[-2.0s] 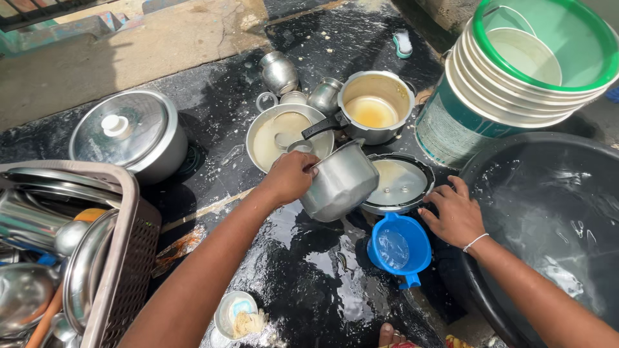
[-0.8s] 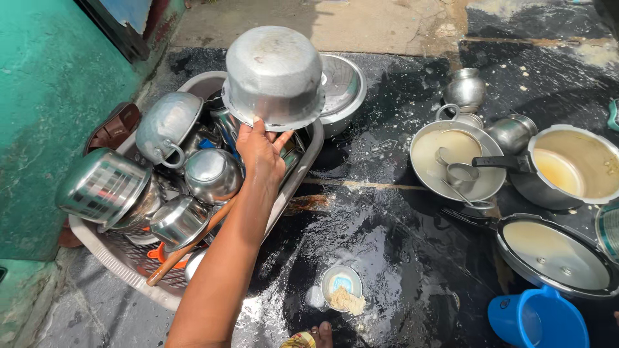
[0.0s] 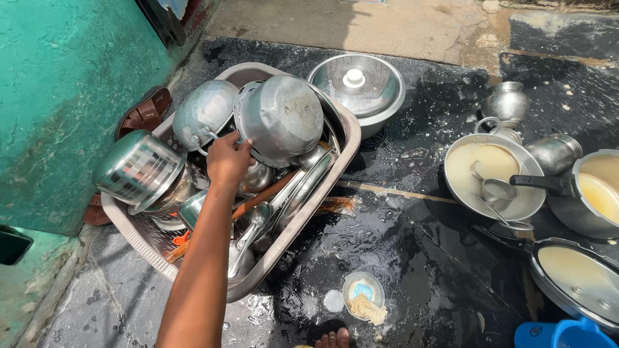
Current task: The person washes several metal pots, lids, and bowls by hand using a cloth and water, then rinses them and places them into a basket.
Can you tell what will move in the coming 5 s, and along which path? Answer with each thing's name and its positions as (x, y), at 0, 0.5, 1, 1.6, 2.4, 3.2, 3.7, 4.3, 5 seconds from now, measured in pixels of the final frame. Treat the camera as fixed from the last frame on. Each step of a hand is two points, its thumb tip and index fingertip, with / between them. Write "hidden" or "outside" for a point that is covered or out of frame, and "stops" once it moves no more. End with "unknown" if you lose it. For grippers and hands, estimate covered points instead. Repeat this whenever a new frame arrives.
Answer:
aluminium pot with flat rim: (280, 120) (285, 112) (256, 121) stops
two-handled metal pan: (493, 177) (493, 177) (493, 177) (495, 186) (460, 241) stops
beige scrubbing cloth: (367, 309) (367, 309) (367, 309) (367, 309) (367, 309) (368, 313) (428, 233) (447, 249) (475, 272)
left hand: (248, 140)/(249, 136) (280, 138)/(261, 103) (377, 213)/(397, 183) (351, 203)/(367, 187) (377, 230)/(393, 224) (376, 235)/(391, 221) (375, 226)/(391, 215) (370, 230)/(384, 218) (370, 233)/(383, 219)

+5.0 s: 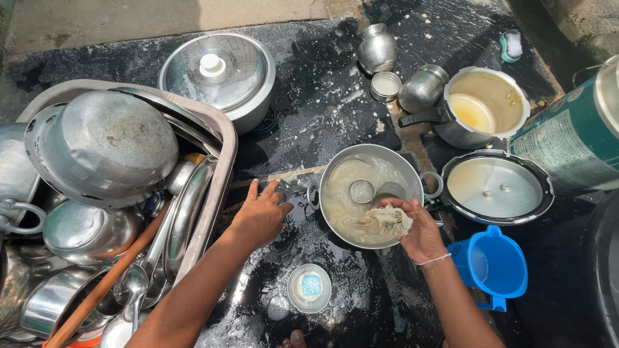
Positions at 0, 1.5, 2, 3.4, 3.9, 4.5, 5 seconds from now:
beige scrubbing cloth: (387, 221) (393, 272) hidden hidden hidden (424, 264) (474, 253)
small steel soap bowl: (309, 288) (309, 288) (309, 288) (431, 265) (443, 282) stops
small steel cup: (362, 191) (362, 191) (362, 191) (374, 199) (391, 210) (424, 247) (427, 237)
blue soap piece: (310, 285) (310, 285) (310, 285) hidden (425, 264) (432, 272) (472, 268)
left hand: (281, 227)/(290, 206) (283, 225)/(292, 202) (284, 224)/(295, 202) (361, 221)/(364, 209) (347, 193)/(357, 193) (359, 205)/(382, 196) (380, 205)/(388, 201)
right hand: (399, 208)/(378, 205) (385, 247)/(372, 257) (393, 231)/(394, 250) (398, 266)/(408, 273) (420, 237)/(416, 254) (441, 232)/(427, 248) (457, 240)/(458, 260)

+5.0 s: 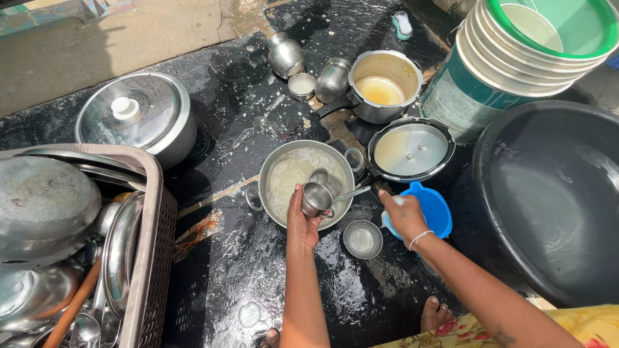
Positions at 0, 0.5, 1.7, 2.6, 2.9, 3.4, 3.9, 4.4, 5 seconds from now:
beige scrubbing cloth: (393, 208) (372, 211) hidden hidden hidden hidden hidden hidden hidden
small steel cup: (316, 199) (332, 209) (352, 226) (353, 237) (353, 235) (343, 232) (343, 231) (354, 226) hidden
blue soap piece: (386, 219) (350, 234) hidden hidden hidden hidden hidden hidden hidden
left hand: (295, 187)/(306, 182) (318, 193)/(324, 194) (344, 200)/(354, 208) (347, 204)/(361, 220) (351, 210)/(358, 215) (339, 208)/(344, 215) (333, 206)/(342, 215) (338, 205)/(352, 203) (331, 207)/(363, 220)
right hand: (375, 200)/(382, 218) (382, 190)/(371, 195) (360, 250)/(344, 224) (347, 254)/(347, 246) (350, 246)/(352, 241) (351, 257)/(342, 243) (351, 258)/(337, 228) (339, 244)/(343, 238) (352, 217)/(359, 220)

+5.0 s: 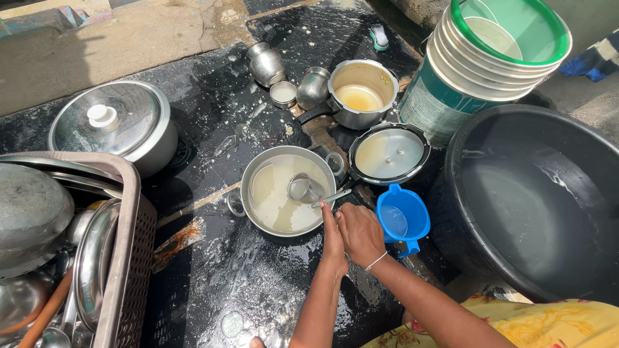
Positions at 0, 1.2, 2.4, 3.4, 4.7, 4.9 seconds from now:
small steel cup: hidden hidden hidden (341, 208) (328, 206) (330, 211)
left hand: (317, 207)/(348, 218) (312, 204)/(341, 204) (299, 206)/(334, 205) (314, 196)/(335, 191) (293, 196)/(319, 195) (310, 198)/(330, 198)
right hand: (337, 214)/(344, 216) (333, 231)/(329, 215) (330, 231)/(324, 215) (368, 203)/(352, 201) (325, 240)/(316, 217) (331, 225)/(331, 204)

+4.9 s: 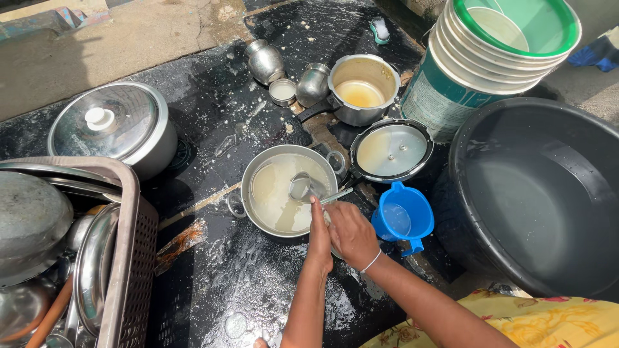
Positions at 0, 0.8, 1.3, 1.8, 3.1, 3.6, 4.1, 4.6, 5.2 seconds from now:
beige scrubbing cloth: hidden (340, 206) (366, 193) hidden hidden hidden (343, 243) (336, 266) (336, 266)
small steel cup: (329, 212) (339, 230) (348, 210) (322, 241) (334, 233) (330, 236) (315, 231) (323, 231) (342, 203)
left hand: (308, 201)/(330, 199) (322, 203)/(341, 210) (344, 205)/(350, 197) (308, 201)/(315, 220) (330, 215)/(334, 220) (324, 217)/(328, 221) (306, 210)/(309, 214) (312, 209)/(316, 213) (325, 187)/(334, 190)
right hand: (331, 227)/(330, 206) (344, 207)/(336, 202) (368, 192)/(358, 192) (327, 231)/(320, 231) (319, 248)/(328, 223) (310, 265)/(319, 226) (343, 239)/(350, 222) (409, 197)/(405, 194) (342, 207)/(344, 199)

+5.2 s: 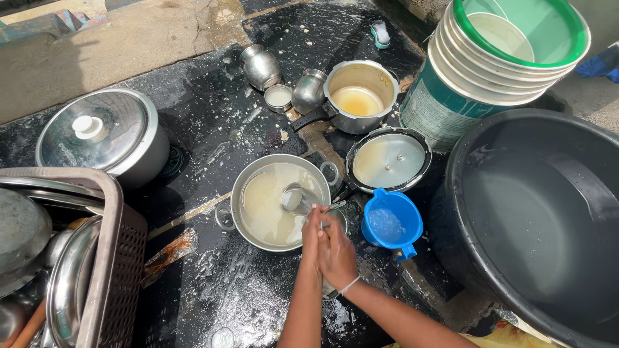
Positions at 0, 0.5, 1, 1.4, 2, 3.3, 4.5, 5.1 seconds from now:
small steel cup: (331, 222) (333, 226) (349, 214) (378, 187) (395, 193) (349, 195) (373, 210) (371, 219)
left hand: (314, 205)/(323, 209) (322, 215)/(331, 219) (349, 209)/(346, 200) (376, 177)/(378, 175) (395, 184)/(383, 168) (330, 180)/(344, 187) (353, 188)/(372, 195) (354, 191)/(371, 196)
right hand: (329, 228)/(332, 219) (331, 255)/(319, 237) (430, 162)/(427, 165) (505, 169)/(488, 174) (504, 171)/(488, 178) (349, 208)/(353, 213) (375, 237)/(364, 212) (378, 228)/(368, 195)

